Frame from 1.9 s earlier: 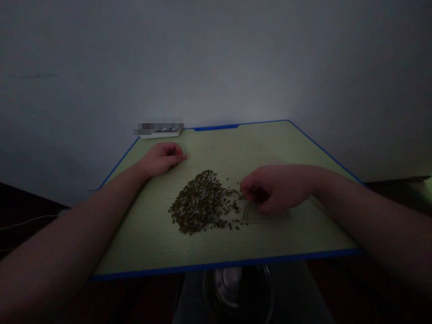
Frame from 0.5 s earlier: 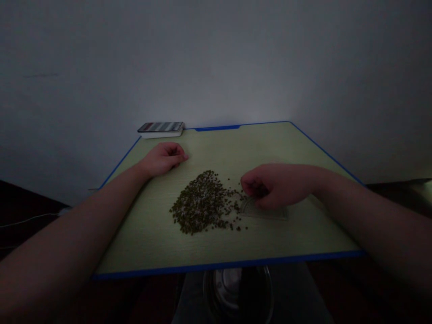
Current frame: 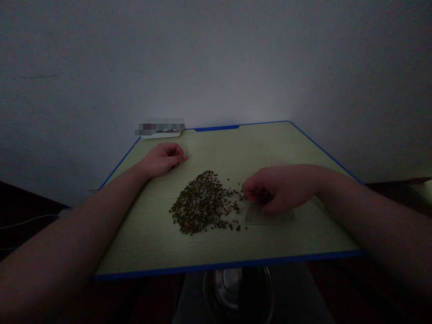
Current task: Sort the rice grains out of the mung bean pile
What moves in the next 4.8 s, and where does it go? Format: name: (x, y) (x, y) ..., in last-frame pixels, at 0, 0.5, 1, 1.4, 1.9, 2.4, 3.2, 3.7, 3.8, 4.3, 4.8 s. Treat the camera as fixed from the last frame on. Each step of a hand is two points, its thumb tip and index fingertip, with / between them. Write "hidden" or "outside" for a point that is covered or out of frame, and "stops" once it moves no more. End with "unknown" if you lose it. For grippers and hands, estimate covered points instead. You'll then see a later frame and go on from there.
clear plastic protractor: (269, 214) (264, 217) (262, 218) (262, 211) (262, 213) (267, 217) (261, 210) (261, 216) (259, 217) (256, 215) (258, 218)
right hand: (269, 210)/(264, 205) (265, 212)/(259, 208) (262, 216)/(257, 211) (264, 207)/(259, 202) (263, 211)/(257, 206) (267, 212)/(262, 208) (259, 209)/(255, 204) (261, 214)/(256, 209) (259, 214)/(255, 209) (255, 213)/(250, 208) (259, 216)/(253, 211)

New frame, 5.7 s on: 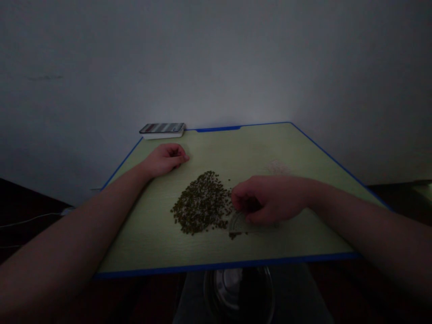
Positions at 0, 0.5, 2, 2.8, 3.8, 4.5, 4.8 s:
clear plastic protractor: (253, 224) (252, 236) (246, 243) (239, 235) (259, 250) (258, 268) hidden
right hand: (254, 219)/(248, 214) (254, 234)/(243, 228) (246, 242)/(234, 236) (238, 235)/(222, 231) (254, 247)/(237, 233) (255, 266)/(235, 260) outside

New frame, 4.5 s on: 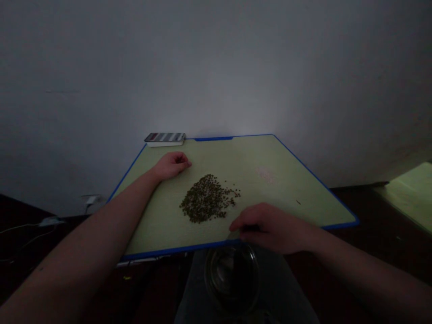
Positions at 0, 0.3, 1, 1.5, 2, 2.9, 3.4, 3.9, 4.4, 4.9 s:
clear plastic protractor: (248, 239) hidden hidden hidden (325, 229) (245, 219) (237, 222) (256, 213) (252, 206) (250, 205)
right hand: (246, 238)/(232, 236) (285, 288)/(269, 295) (254, 249)/(247, 248) (263, 252)/(253, 251) (305, 223)/(301, 227) (258, 233)/(243, 221) (245, 236)/(234, 226) (275, 223)/(254, 212) (267, 220)/(248, 207) (263, 217)/(247, 206)

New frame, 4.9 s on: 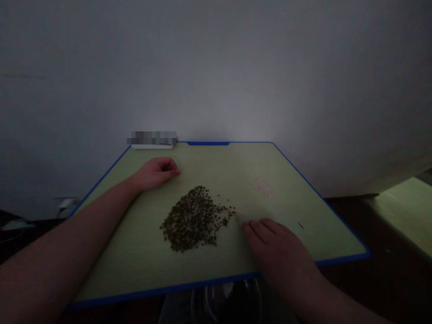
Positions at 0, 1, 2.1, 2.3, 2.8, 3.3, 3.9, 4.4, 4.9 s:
clear plastic protractor: (246, 227) (262, 203) (290, 174) (310, 184) (317, 208) (256, 210) (253, 210) (279, 205) (311, 219)
right hand: (260, 243)/(242, 227) (272, 211)/(258, 203) (294, 173)/(290, 168) (313, 186)/(308, 183) (320, 208)/(315, 203) (255, 207)/(248, 204) (254, 207)/(244, 205) (277, 198)/(273, 196) (316, 216)/(311, 211)

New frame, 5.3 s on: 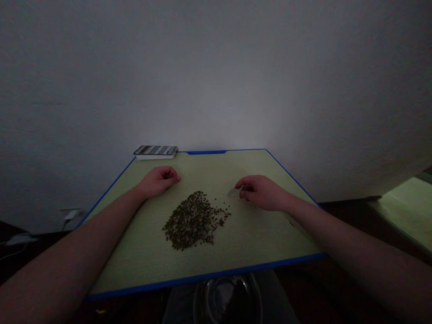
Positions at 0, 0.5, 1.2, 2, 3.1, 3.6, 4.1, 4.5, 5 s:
clear plastic protractor: (242, 194) (220, 192) (251, 211) (232, 204) (251, 223) (245, 223) (243, 230) (252, 237) (244, 236)
right hand: (242, 195)/(235, 190) (224, 190)/(216, 188) (252, 207)/(247, 204) (235, 198)/(225, 198) (253, 217)/(245, 217) (246, 216)/(236, 216) (247, 223)/(237, 225) (254, 230)/(249, 229) (246, 231)/(240, 228)

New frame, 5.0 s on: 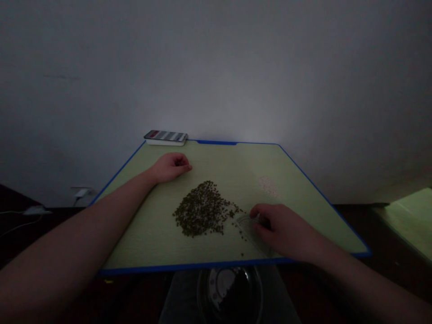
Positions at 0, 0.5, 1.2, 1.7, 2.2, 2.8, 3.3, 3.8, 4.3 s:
clear plastic protractor: (254, 229) (251, 230) (252, 244) (251, 247) (231, 250) (259, 252) (235, 248) (238, 235) (259, 234)
right hand: (257, 225)/(250, 221) (254, 225)/(246, 224) (252, 236)/(242, 239) (251, 239)/(236, 239) (228, 238)/(213, 243) (274, 261)/(254, 252) (238, 269)/(226, 253) (246, 252)/(229, 238) (273, 248)/(252, 234)

